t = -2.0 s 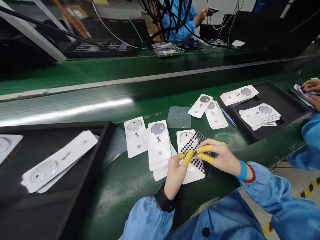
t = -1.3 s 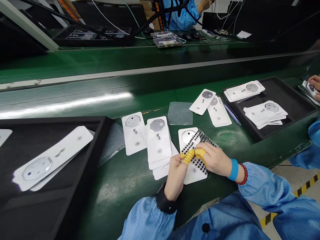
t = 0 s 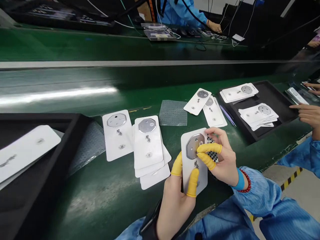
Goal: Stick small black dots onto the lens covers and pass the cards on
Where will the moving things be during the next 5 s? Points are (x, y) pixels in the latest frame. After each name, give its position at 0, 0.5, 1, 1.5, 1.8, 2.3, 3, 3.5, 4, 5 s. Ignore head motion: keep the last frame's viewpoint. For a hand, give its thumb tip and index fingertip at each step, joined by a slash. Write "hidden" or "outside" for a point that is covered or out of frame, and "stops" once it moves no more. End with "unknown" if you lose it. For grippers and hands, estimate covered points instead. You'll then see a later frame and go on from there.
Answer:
clear sheet of black dot stickers: (212, 151) (214, 169) (207, 155) (205, 151) (206, 147) (199, 152) (207, 138) (210, 138) stops
white phone back card with lens cover: (195, 162) (198, 164) (172, 162) (196, 171) (196, 171) (196, 171) (202, 173) (197, 178) (198, 178) (200, 187)
left hand: (195, 173)/(188, 150) (194, 178)/(193, 158) (173, 152)/(146, 135) (204, 164)/(202, 167) (205, 169)/(202, 164) (186, 172)/(189, 166) (197, 166)/(165, 143) (199, 172)/(189, 149) (203, 178)/(193, 152) (192, 174)/(187, 166)
right hand: (201, 152)/(199, 153) (205, 158)/(209, 130) (206, 163)/(205, 141) (215, 170)/(204, 158) (201, 162)/(198, 164) (192, 165)/(194, 163) (210, 152)/(209, 152) (196, 164)/(193, 164) (196, 170)/(196, 145) (193, 163)/(185, 154)

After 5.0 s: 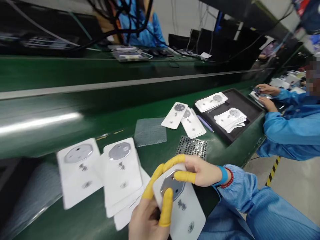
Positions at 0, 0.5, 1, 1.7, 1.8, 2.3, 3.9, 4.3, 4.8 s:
clear sheet of black dot stickers: (192, 148) (192, 148) (192, 148) (189, 170) (190, 171) (174, 177) (183, 176) (178, 168) (172, 159)
white phone back card with lens cover: (180, 203) (187, 201) (231, 114) stops
white phone back card with lens cover: (122, 170) (122, 170) (122, 170) (122, 170) (122, 170) (122, 170) (152, 172) (181, 192) (174, 184)
right hand: (172, 181)/(165, 173) (175, 182)/(167, 172) (243, 97)/(240, 96) (201, 173)/(189, 176) (202, 178)/(191, 180) (180, 177)/(174, 180) (178, 163)/(175, 164) (175, 173)/(173, 174) (178, 172)/(175, 174)

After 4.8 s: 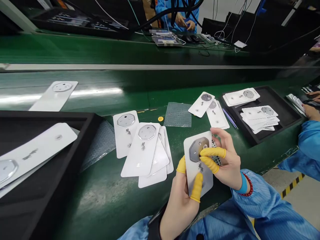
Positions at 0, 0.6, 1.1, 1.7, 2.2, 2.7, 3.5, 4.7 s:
clear sheet of black dot stickers: (215, 148) (215, 148) (215, 148) (215, 148) (215, 148) (205, 148) (195, 163) (216, 150)
white phone back card with lens cover: (199, 165) (200, 169) (202, 170) (194, 171) (193, 174) (196, 176) (201, 179) (197, 174)
left hand: (203, 174)/(194, 153) (202, 179)/(196, 157) (200, 189)/(194, 163) (200, 170)/(196, 160) (197, 170)/(192, 160) unknown
right hand: (203, 156)/(202, 156) (204, 161)/(212, 143) (207, 162)/(216, 146) (201, 162)/(208, 152) (199, 165)/(203, 154) (215, 155)/(209, 152) (199, 162)/(192, 160) (195, 159)/(191, 163)

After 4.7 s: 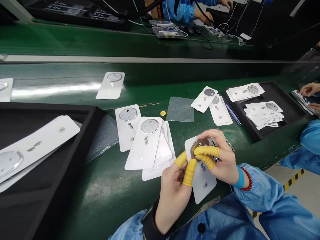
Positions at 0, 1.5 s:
left hand: (202, 164)/(201, 155) (197, 170)/(201, 168)
right hand: (198, 153)/(195, 156) (199, 157)/(201, 142)

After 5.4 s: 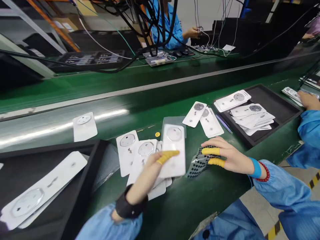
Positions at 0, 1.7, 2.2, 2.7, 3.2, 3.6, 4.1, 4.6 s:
clear sheet of black dot stickers: (201, 161) (197, 167) (202, 177) (198, 170) (198, 170) (198, 170) (198, 170) hidden
white phone back card with lens cover: (173, 151) (186, 172) (183, 174) (188, 179) (186, 176) (187, 180) (185, 178) (178, 184)
left hand: (175, 146)/(178, 151) (184, 170)/(182, 174) (182, 181)/(175, 161) (186, 191)/(182, 173) (185, 192)/(185, 176) (187, 195)/(183, 177) (186, 194)/(186, 176) (183, 186)/(182, 182)
right hand: (209, 161)/(202, 154) (192, 173)/(192, 175) (196, 164)/(194, 165) (189, 171)/(188, 172) (187, 174)/(198, 158) (186, 177)/(202, 153) (187, 174)/(195, 141) (183, 179)/(184, 157)

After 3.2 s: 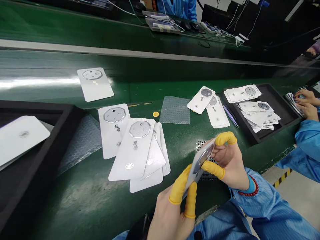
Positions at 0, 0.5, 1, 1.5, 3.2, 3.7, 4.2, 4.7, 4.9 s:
clear sheet of black dot stickers: (206, 159) (206, 159) (206, 159) hidden hidden (203, 165) (200, 170) (200, 157) (216, 163)
white phone back card with lens cover: (199, 168) (198, 173) (200, 170) (192, 177) (182, 184) (194, 172) (194, 172) (194, 172) (182, 164)
left hand: (190, 185)/(194, 167) (189, 188)/(187, 167) (190, 187)/(195, 167) (191, 179)/(191, 174) (189, 168)/(186, 159) (196, 167)/(193, 176) (194, 166)/(195, 168) (183, 162)/(181, 159) (175, 159)/(144, 133)
right hand: (203, 166)/(217, 148) (202, 170)/(219, 143) (204, 166)/(214, 127) (195, 170)/(197, 145) (196, 155)/(196, 136) (218, 164)/(209, 158) (194, 167)/(189, 166) (195, 162)/(192, 161) (214, 153)/(210, 155)

